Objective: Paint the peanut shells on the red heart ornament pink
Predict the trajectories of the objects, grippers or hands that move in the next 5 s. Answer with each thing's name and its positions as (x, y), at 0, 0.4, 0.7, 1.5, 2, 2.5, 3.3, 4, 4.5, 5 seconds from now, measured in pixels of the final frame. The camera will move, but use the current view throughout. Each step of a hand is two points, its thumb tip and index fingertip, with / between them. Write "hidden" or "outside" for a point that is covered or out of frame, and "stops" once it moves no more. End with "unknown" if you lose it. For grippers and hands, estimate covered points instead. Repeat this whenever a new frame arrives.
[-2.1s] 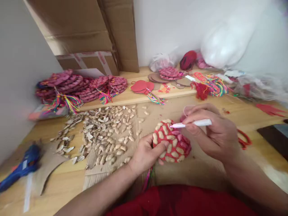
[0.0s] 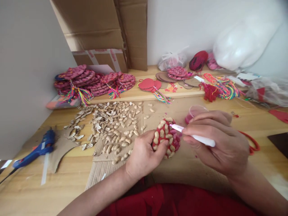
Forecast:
red heart ornament with peanut shells: (166, 137) (167, 138) (166, 140) (168, 142) (168, 141) (167, 139) (169, 145) (170, 142) (170, 146) (170, 147)
white paint pen with pink tip: (192, 135) (203, 123) (180, 113) (183, 112) (190, 110) (187, 113) (181, 115) (195, 108) (179, 121) hidden
left hand: (164, 141)/(162, 146) (165, 141)/(166, 143) (165, 142)/(164, 147) (167, 146)/(165, 151) (166, 144)/(165, 149) (166, 144)/(164, 147) (168, 149)/(165, 155) (168, 146)/(165, 151) (168, 150)/(167, 154) (169, 151)/(166, 156)
right hand: (184, 137)/(185, 133) (194, 128)/(194, 120) (178, 131)/(175, 126) (179, 129)/(178, 128) (182, 127)/(182, 125) (179, 129)/(177, 122) (178, 130)/(179, 131) (186, 124)/(185, 120) (179, 134)/(175, 130) unknown

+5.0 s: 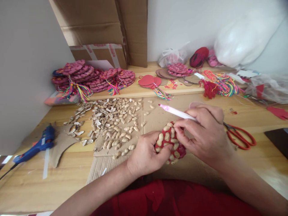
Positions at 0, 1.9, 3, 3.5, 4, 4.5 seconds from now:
white paint pen with pink tip: hidden (176, 115) hidden hidden (177, 110) (192, 100)

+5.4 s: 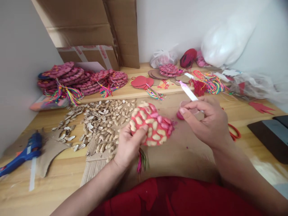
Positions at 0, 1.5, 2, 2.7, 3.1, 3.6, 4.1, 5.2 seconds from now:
white paint pen with pink tip: (189, 93) (174, 100) (153, 124) (148, 129) (139, 123) (140, 124) (141, 124) (145, 126)
left hand: (149, 126)/(147, 123) (148, 120)/(146, 124) (157, 129)/(155, 127) (155, 126)/(152, 130) (146, 119)/(142, 125) (145, 119)/(142, 125) (148, 121)/(143, 127) (151, 124)/(148, 130)
right hand: (182, 110)/(182, 112) (184, 120)/(172, 108) (158, 131)/(156, 123) (158, 138)/(156, 132) (184, 133)/(183, 131) (178, 128)/(180, 130) (194, 129)/(194, 129) (231, 97)/(235, 98)

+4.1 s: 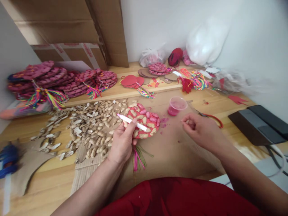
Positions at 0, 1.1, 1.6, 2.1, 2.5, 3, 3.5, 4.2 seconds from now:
red heart ornament with peanut shells: (142, 121) (147, 125) (142, 118) (148, 123) stops
white paint pen with pink tip: (132, 122) (137, 125) (137, 124) (181, 80) (196, 88) (181, 101) (177, 102) (176, 103)
left hand: (139, 118)/(135, 125) (143, 121)/(140, 128) (143, 121)/(143, 125) (150, 127)/(147, 126) (152, 129)/(149, 126) (152, 129)/(148, 127) (152, 128)/(146, 130) (151, 130)/(149, 125)
right hand: (184, 123)/(184, 123) (213, 91)/(216, 92) (147, 133)/(148, 131) (185, 92)/(186, 90) (201, 81)/(199, 83) (182, 97)/(182, 100) (178, 100)/(177, 102) (177, 100)/(177, 102)

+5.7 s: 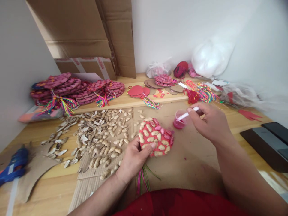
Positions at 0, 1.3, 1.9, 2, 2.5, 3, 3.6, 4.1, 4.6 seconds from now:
white paint pen with pink tip: (188, 113) (203, 109) (182, 130) (183, 130) (178, 133) (181, 130) (181, 133) (181, 133) (183, 130)
left hand: (156, 142)/(154, 137) (159, 144)/(157, 141) (158, 149)/(158, 147) (158, 148)/(158, 147) (158, 149)/(158, 147) (157, 149)/(158, 150) (156, 147)/(157, 150) (156, 147)/(158, 150) (156, 147)/(156, 152)
right hand: (189, 110)/(189, 112) (201, 105)/(201, 104) (179, 133)/(176, 126) (180, 134)/(177, 128) (174, 136)/(173, 131) (178, 133)/(176, 129) (176, 136)/(176, 132) (177, 136)/(176, 131) (180, 133)/(179, 129)

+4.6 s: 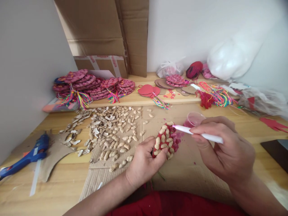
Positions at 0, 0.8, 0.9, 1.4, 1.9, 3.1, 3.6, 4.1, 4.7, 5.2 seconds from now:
white paint pen with pink tip: (198, 133) (194, 135) (194, 134) (193, 135) (190, 138) (191, 136) (190, 136) (188, 137) (190, 138) (186, 138)
left hand: (165, 148)/(165, 153) (166, 146)/(166, 148) (167, 147)/(167, 149) (167, 147)/(165, 149) stops
right hand: (194, 136)/(194, 132) (190, 138)/(189, 132) (190, 138)/(189, 132) (189, 138)/(188, 134) (186, 141)/(184, 137) (187, 139)/(186, 135) (186, 139)/(185, 135) (186, 141)/(183, 137) stops

